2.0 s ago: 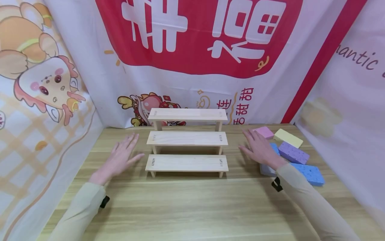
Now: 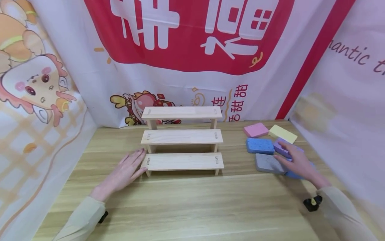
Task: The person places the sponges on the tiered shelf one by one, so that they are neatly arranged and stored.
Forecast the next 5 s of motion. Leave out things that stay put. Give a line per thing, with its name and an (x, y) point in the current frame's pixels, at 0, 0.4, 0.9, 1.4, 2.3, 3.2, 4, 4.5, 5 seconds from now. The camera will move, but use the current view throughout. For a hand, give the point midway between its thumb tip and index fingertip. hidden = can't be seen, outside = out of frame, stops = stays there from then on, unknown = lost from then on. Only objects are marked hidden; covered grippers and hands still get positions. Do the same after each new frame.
blue sponge: (298, 171) (298, 171) (298, 171) (298, 171) (298, 171) (300, 168) (306, 167) (303, 158) (296, 151)
right hand: (273, 149) (282, 153) (292, 156) (300, 160) (300, 165) (299, 169) (308, 168) (305, 161) (297, 153)

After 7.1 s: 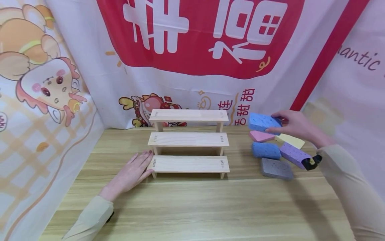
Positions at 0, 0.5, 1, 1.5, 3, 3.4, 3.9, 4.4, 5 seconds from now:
blue sponge: (265, 123) (251, 118) (239, 114) (226, 112) (196, 111) (188, 112) (182, 111) (177, 111) (175, 111)
right hand: (264, 125) (251, 119) (238, 115) (226, 113) (195, 110) (188, 112) (182, 111) (177, 112) (175, 112)

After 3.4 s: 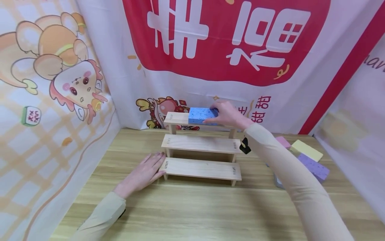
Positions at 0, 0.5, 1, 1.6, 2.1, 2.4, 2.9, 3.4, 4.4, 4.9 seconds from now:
blue sponge: (203, 116) (197, 115) (192, 115) stops
right hand: (203, 116) (197, 115) (192, 115) (190, 115) (189, 116) (189, 116) (195, 115) (204, 115) (228, 121) (241, 126)

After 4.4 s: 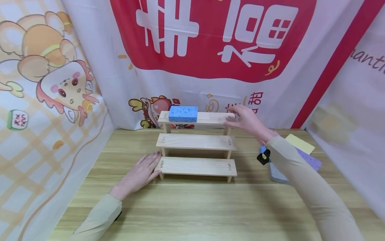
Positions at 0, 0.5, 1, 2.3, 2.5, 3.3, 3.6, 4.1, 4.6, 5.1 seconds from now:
right hand: (222, 118) (235, 122) (247, 129) (276, 159) (279, 163) (284, 170) (284, 171) (284, 173) (283, 173) (285, 167)

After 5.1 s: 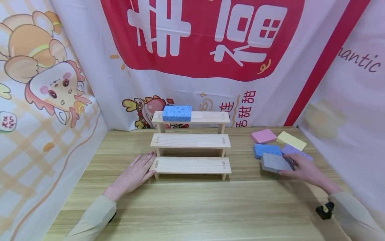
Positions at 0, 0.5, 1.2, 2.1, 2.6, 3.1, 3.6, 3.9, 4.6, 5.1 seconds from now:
gray sponge: (277, 164) (275, 153) (268, 138) (254, 122) (246, 117) (236, 114) (226, 112) (221, 112) (213, 112) (209, 113)
right hand: (277, 164) (275, 154) (267, 138) (253, 123) (245, 118) (236, 115) (226, 112) (221, 112) (213, 112) (209, 113)

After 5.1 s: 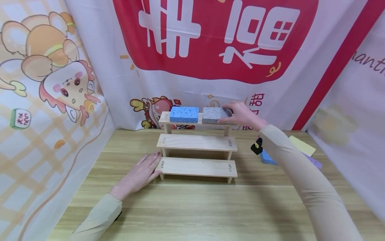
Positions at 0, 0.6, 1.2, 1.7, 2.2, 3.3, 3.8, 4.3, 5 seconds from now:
right hand: (216, 114) (213, 114) (213, 116) (213, 116) (218, 113) (241, 123) (253, 129) (264, 135) (283, 145)

